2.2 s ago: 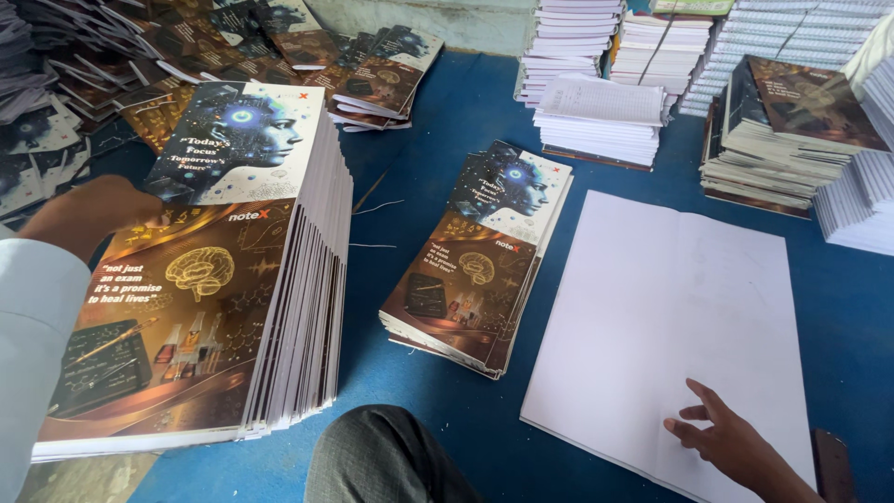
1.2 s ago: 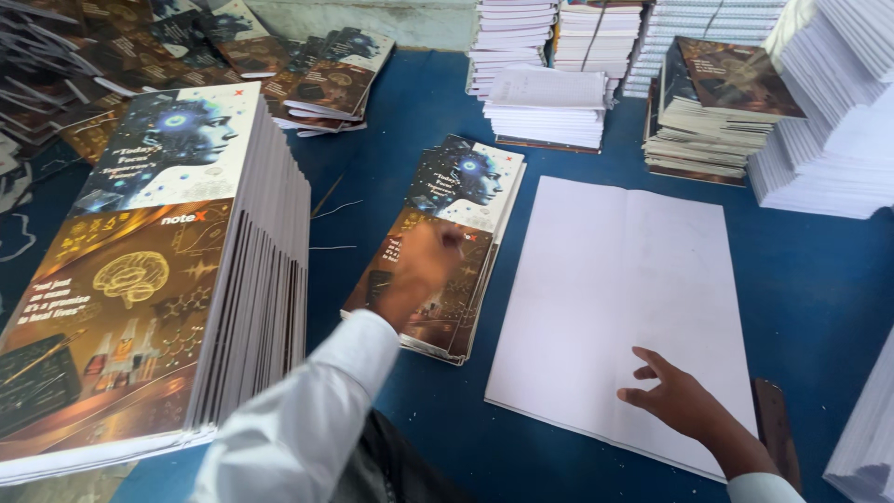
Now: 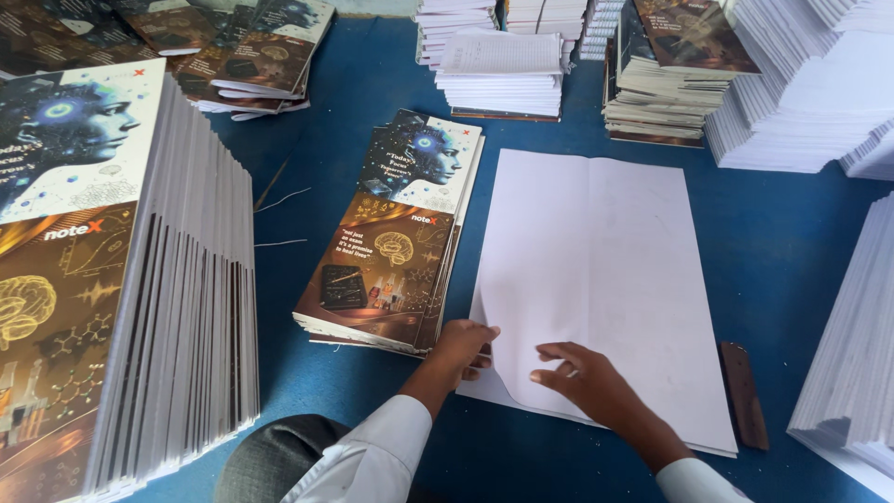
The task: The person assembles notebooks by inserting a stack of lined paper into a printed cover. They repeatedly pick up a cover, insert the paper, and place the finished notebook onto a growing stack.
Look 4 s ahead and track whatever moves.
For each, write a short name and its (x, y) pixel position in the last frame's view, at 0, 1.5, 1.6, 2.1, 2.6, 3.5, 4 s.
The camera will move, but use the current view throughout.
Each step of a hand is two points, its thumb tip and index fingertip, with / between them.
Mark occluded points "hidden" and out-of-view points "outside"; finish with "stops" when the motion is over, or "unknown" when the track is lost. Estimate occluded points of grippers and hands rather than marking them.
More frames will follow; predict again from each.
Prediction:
left hand: (497, 330)/(493, 339) (493, 313)/(462, 307) (497, 308)/(467, 303) (497, 327)/(487, 324) stops
right hand: (532, 377)/(542, 354) (519, 363)/(529, 377) (520, 358)/(529, 376) (543, 339)/(550, 351) (692, 271)/(687, 279) outside outside

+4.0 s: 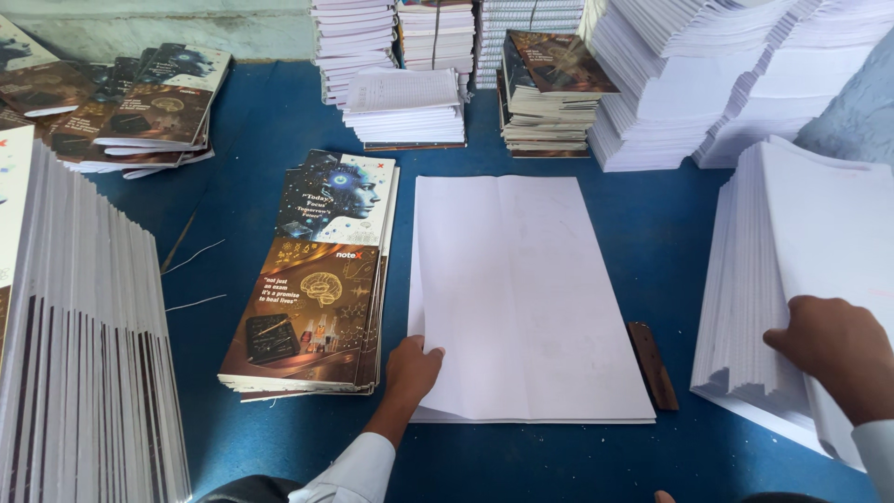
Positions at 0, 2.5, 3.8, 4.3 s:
white index sheet: (517, 291) (517, 293) (454, 317) (455, 314)
bundle of lined paper: (838, 293) (808, 297) (550, 305) (553, 302)
left hand: (440, 349)/(430, 348) (430, 354)/(415, 340) (400, 358)/(393, 344) (395, 357)/(393, 340)
right hand: (774, 339)/(804, 330) (816, 292)/(842, 293) (582, 284)/(586, 275) (579, 283)/(584, 276)

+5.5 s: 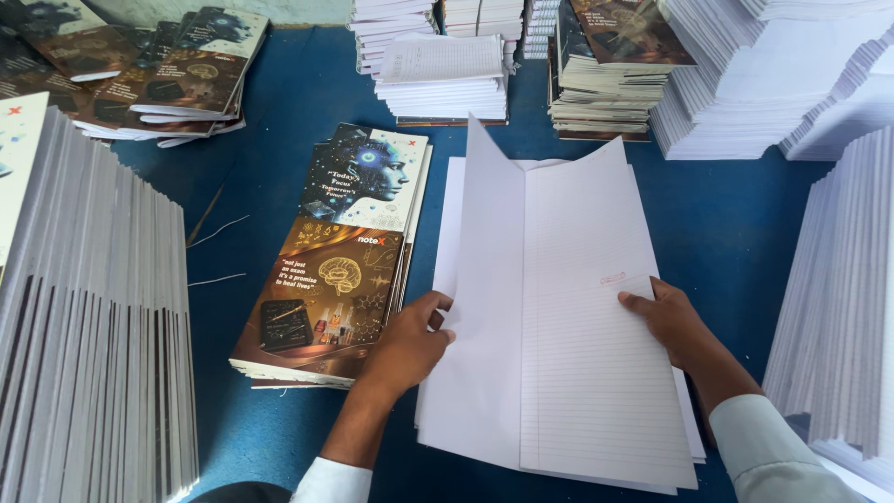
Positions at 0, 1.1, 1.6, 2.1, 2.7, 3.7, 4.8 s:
white index sheet: (489, 307) (564, 307) (575, 309) (567, 307) (567, 281) (546, 272) (542, 275)
bundle of lined paper: (594, 314) (625, 365) (630, 350) (625, 334) hidden hidden hidden
left hand: (452, 332)/(448, 308) (606, 351)/(611, 328) (576, 326)/(559, 311) (515, 306)/(512, 306) (494, 249)/(501, 253) (464, 246)/(485, 245) (480, 256)/(493, 254)
right hand: (623, 294)/(631, 289) (621, 296)/(613, 294) (608, 318)/(605, 306) (603, 318)/(601, 303) (607, 296)/(606, 274) (598, 315)/(591, 291) (601, 311)/(590, 297)

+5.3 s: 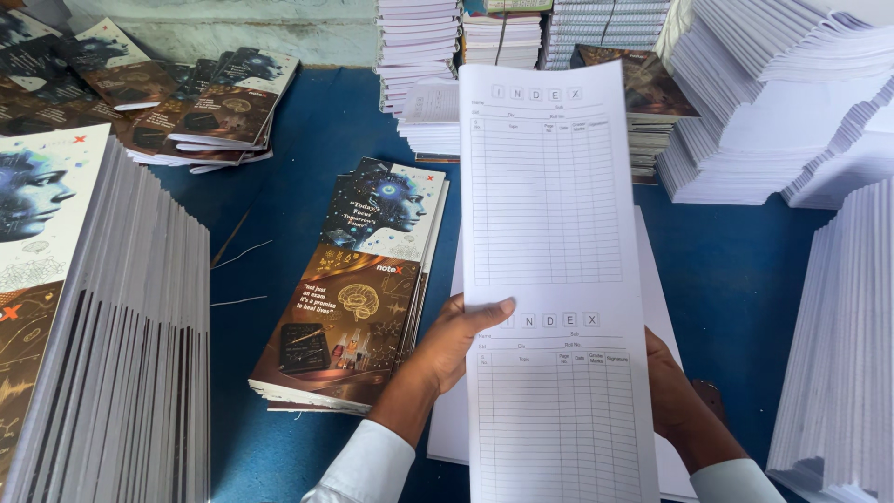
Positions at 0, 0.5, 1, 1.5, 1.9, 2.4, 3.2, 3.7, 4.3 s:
white index sheet: (553, 300) (580, 304) (571, 298) (569, 298) (578, 302) (601, 322) (598, 324) (595, 329) (582, 341)
printed noteX notebook cover: (356, 275) (356, 275) (356, 275) (356, 275) (356, 275) (356, 275) (361, 275) (401, 275) (488, 269)
left hand: (514, 305)/(520, 299) (526, 321)/(538, 314) (523, 315)/(528, 307) (520, 313)/(524, 307) (529, 315)/(532, 307) (471, 304)/(471, 295) (410, 334)/(392, 328) (425, 297)/(420, 304) (501, 318)/(493, 327)
right hand: (606, 339)/(590, 328) (686, 305)/(630, 299) (626, 316)/(616, 298) (610, 325)/(612, 296) (627, 327)/(623, 301) (648, 340)/(641, 321) (643, 339)/(639, 319) (638, 340)/(635, 322) (627, 349)/(625, 336)

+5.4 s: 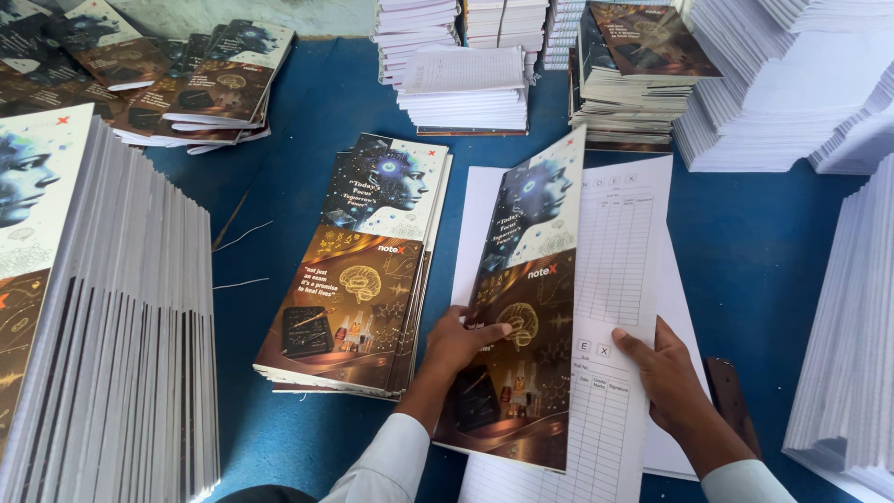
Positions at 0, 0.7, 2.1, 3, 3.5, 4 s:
white index sheet: (612, 328) (576, 321) hidden hidden hidden hidden
printed noteX notebook cover: (520, 300) (502, 307) (570, 248) (607, 262) (594, 265) (600, 273)
left hand: (509, 332)/(469, 314) (492, 304)/(493, 323) (478, 269)/(498, 266) (493, 288)/(517, 286) (484, 272)/(509, 270) (487, 274)/(513, 278)
right hand: (618, 335)/(615, 317) (612, 327)/(611, 311) (620, 329)/(616, 289) (654, 309)/(649, 277) stops

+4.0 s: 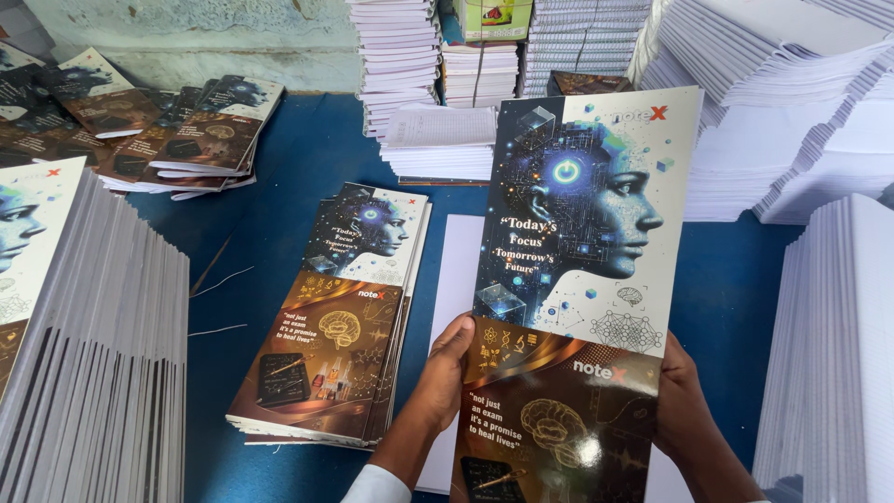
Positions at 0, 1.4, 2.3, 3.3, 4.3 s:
printed noteX notebook cover: (573, 319) (574, 321) (567, 325) (533, 299) (534, 314)
left hand: (468, 318)/(493, 320) (469, 319)/(494, 325) (494, 336)/(502, 342) (476, 325)/(478, 317) (482, 328)/(483, 321)
right hand: (621, 354)/(616, 323) (623, 358)/(619, 329) (631, 351)/(611, 341) (584, 392)/(569, 399) (584, 358)/(583, 342)

